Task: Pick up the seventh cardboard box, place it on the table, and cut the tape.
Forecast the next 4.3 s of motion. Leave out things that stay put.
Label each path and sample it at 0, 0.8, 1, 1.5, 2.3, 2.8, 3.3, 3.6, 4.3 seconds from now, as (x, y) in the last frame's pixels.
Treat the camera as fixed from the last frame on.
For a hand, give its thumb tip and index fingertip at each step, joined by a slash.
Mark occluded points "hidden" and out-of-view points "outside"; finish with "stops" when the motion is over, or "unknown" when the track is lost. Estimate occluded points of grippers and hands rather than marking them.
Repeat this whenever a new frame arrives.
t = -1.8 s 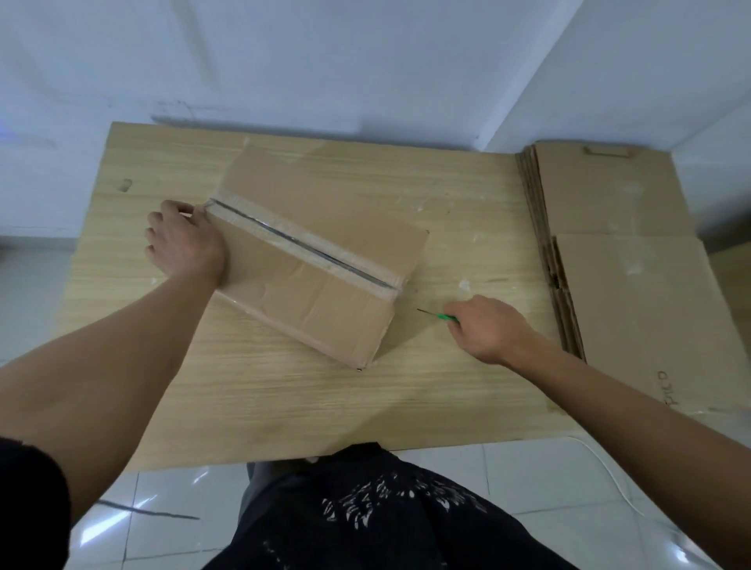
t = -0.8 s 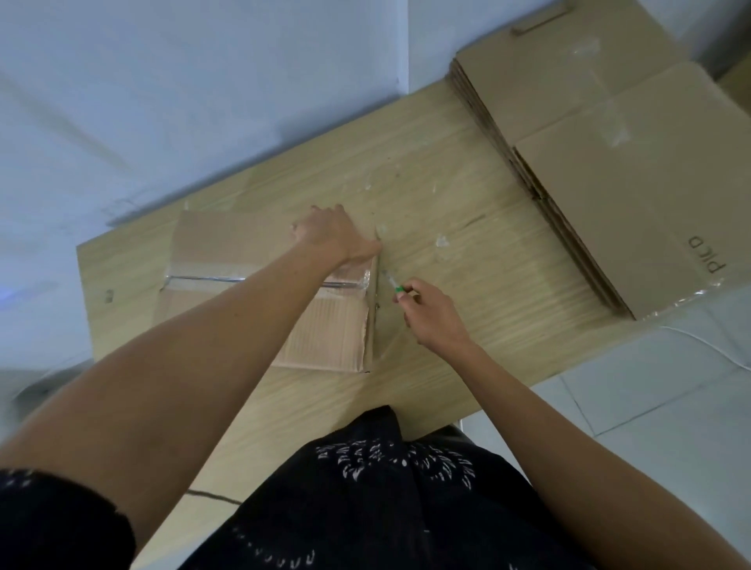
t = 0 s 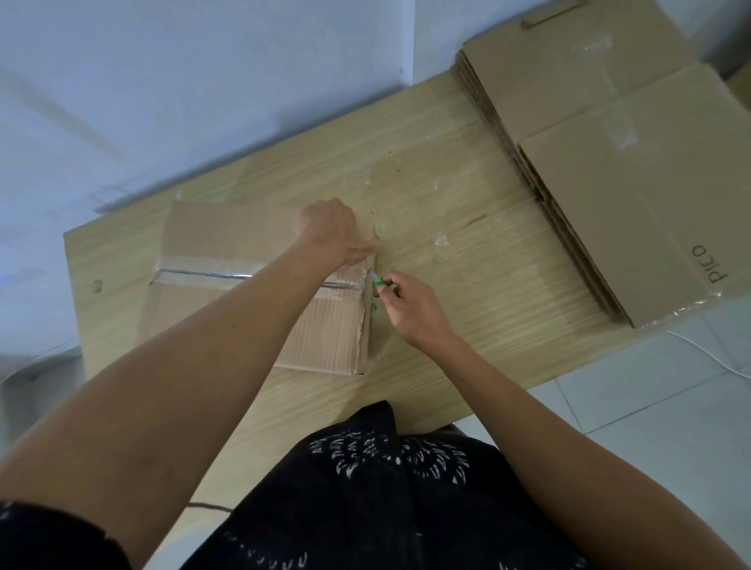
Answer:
brown cardboard box with green printed interior: (258, 284) (254, 287) (251, 289) (247, 289) (245, 296) (240, 301) (243, 297) (239, 297) (241, 291)
green utility knife: (390, 289) (385, 296) (380, 301) (378, 324) (399, 347) (393, 344) (396, 321) (427, 284) (376, 286)
left hand: (375, 236)/(336, 228) (365, 243)/(333, 237) (372, 248)/(330, 235) (368, 252)/(335, 236) (344, 351)/(324, 342) (342, 358)/(331, 364) (342, 359)/(332, 362) (340, 357)/(330, 362) (327, 337)/(324, 344)
right hand: (382, 284)/(381, 301) (375, 294)/(371, 308) (371, 299)/(366, 307) (370, 320)/(369, 339) (381, 343)/(382, 341) (368, 343)/(374, 341) (372, 323)/(375, 316) (403, 283)/(403, 281) (344, 284)/(347, 277)

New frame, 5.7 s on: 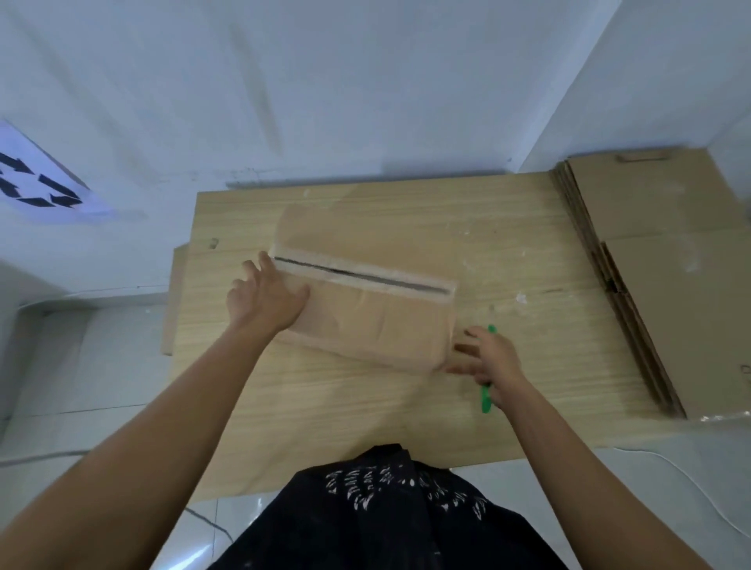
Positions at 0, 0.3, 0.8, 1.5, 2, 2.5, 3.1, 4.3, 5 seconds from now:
brown cardboard box with green printed interior: (361, 286) (362, 265) (368, 276) (318, 270) (333, 291) (335, 286) (333, 285) (335, 289) (329, 284)
green utility knife: (488, 367) (443, 363) (423, 339) (434, 332) (461, 392) (444, 364) (440, 353) (441, 373) (443, 391)
left hand: (306, 285)/(259, 256) (303, 287)/(283, 250) (330, 325)/(335, 307) (354, 353)/(331, 297) (431, 315)/(396, 274) (437, 314)/(403, 298) (425, 311)/(416, 315) (421, 316)/(413, 300) (389, 371)/(374, 374)
right hand: (469, 335)/(463, 342) (425, 333)/(426, 331) (392, 317)/(415, 325) (409, 312)/(420, 310) (461, 351)/(443, 357) (433, 351)/(423, 373) (432, 345)/(421, 365) (432, 367)/(421, 387) (416, 377)/(422, 383)

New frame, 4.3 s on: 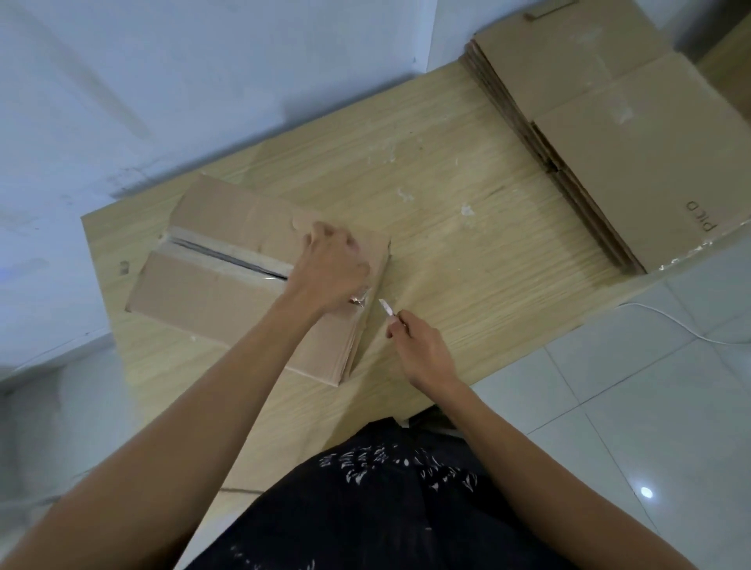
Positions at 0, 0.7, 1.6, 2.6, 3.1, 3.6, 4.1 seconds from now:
brown cardboard box with green printed interior: (264, 275) (255, 272) (254, 276) (255, 275) (258, 261) (280, 251) (268, 250)
green utility knife: (400, 322) (410, 338) (405, 338) (423, 269) (416, 276) stops
left hand: (365, 269)/(352, 255) (351, 337)/(339, 344) (349, 337)/(345, 348) (339, 336)/(338, 342) (330, 334)/(294, 336) (249, 379)/(255, 388) (259, 363)/(165, 360)
right hand: (393, 316)/(390, 339) (380, 332)/(390, 335) (376, 330)/(388, 335) (423, 282)/(420, 253) (363, 232)/(375, 252) (392, 219)/(398, 208) (335, 300)/(347, 245)

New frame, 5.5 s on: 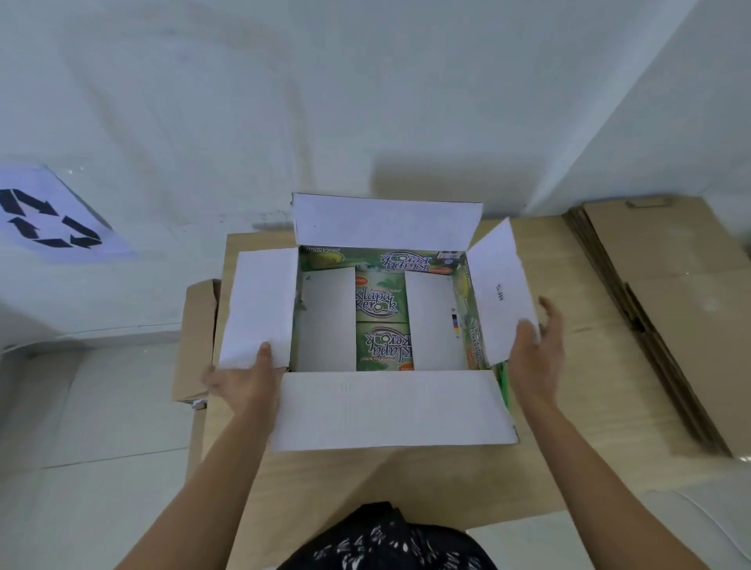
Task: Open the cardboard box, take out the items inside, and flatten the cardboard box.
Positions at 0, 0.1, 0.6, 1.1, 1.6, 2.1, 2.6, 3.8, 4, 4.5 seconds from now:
brown cardboard box with green printed interior: (381, 317) (383, 314) (383, 318) (381, 311) (397, 223) (378, 234) (390, 226) (377, 306) (362, 309) (370, 309)
left hand: (268, 342)/(225, 363) (270, 345)/(216, 327) (345, 350)/(322, 318) (397, 376)/(378, 364) (404, 274)/(388, 274) (302, 240)/(343, 262) (136, 202)/(155, 192) (337, 309)/(306, 303) (266, 302)/(283, 338) (274, 307)/(292, 333)
right hand: (533, 323)/(550, 296) (543, 333)/(582, 303) (508, 342)/(519, 319) (532, 373)/(543, 364) (434, 311)/(442, 296) (399, 300)/(427, 271) (451, 263)/(446, 239) (411, 325)/(468, 290) (409, 325)/(465, 282) (463, 321)/(463, 285)

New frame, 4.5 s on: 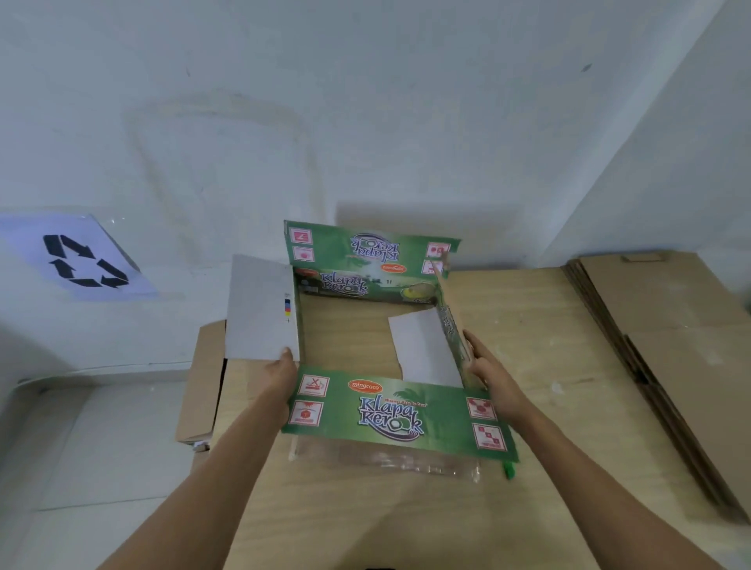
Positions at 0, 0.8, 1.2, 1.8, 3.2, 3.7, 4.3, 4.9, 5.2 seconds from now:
brown cardboard box with green printed interior: (373, 353) (355, 321) (357, 314) (384, 339) (376, 385) (377, 407) (501, 387) (721, 431) outside
left hand: (282, 349)/(298, 374) (353, 309)/(386, 311) (373, 332)/(355, 318) (323, 393)/(337, 402) (377, 395)/(367, 359) (319, 356)/(302, 366) (431, 330)/(435, 343) (635, 383)/(646, 384) (668, 383)/(681, 385)
right hand: (461, 367)/(462, 332) (447, 420)/(417, 373) (455, 388)/(432, 356) (486, 452)/(470, 431) (394, 392)/(403, 366) (435, 387)/(443, 380) (594, 423)/(584, 408) outside outside

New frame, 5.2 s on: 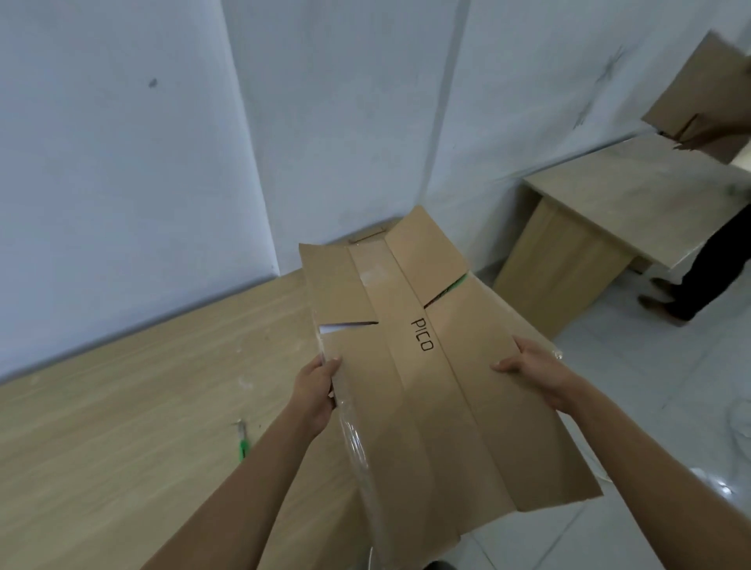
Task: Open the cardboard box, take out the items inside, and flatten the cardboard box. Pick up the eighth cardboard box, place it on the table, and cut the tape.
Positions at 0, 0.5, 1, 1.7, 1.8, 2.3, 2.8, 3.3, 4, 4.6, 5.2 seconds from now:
brown cardboard box with green printed interior: (428, 370) (434, 311) (429, 315) (426, 312) (426, 312) (426, 312) hidden hidden hidden hidden hidden
left hand: (342, 359)/(350, 357) (369, 310)/(374, 308) (401, 337)/(377, 335) (384, 343)/(351, 345) (366, 357)/(345, 358) outside outside outside outside outside outside
right hand: (498, 371)/(484, 354) (496, 297)/(483, 291) (491, 302)/(487, 295) (462, 306)/(451, 288) (437, 316)/(424, 299) (238, 495)/(219, 475) outside outside outside outside outside

